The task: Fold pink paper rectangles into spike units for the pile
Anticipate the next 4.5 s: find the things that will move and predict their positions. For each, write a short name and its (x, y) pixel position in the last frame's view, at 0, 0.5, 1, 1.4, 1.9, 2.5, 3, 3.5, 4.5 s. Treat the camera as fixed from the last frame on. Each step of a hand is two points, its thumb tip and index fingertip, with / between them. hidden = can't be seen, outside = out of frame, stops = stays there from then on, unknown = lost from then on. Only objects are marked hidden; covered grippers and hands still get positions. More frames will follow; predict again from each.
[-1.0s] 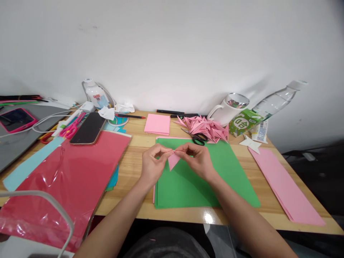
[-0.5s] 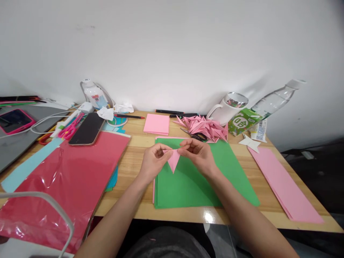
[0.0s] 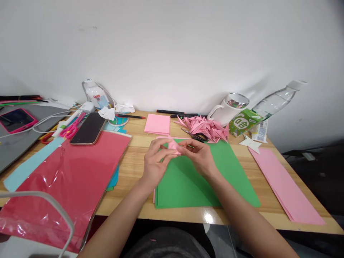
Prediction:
folded pink paper triangle: (173, 147) (172, 148) (168, 147) (166, 150) (166, 154) (167, 156) (172, 155) (175, 157) (175, 152)
left hand: (177, 154)/(177, 151) (176, 151)/(174, 154) (173, 149)/(170, 151) (172, 151)/(171, 147) (170, 154)/(170, 151) (171, 155)/(169, 152) (178, 156)/(173, 157) (176, 156)/(174, 160) (174, 151)/(174, 154)
right hand: (179, 149)/(179, 146) (175, 151)/(176, 151) (174, 154)/(174, 151) (175, 152)/(176, 151) (177, 154)/(174, 156) (175, 159)/(177, 157) (175, 156)/(176, 160) (175, 154)/(177, 160) (175, 153)/(178, 156)

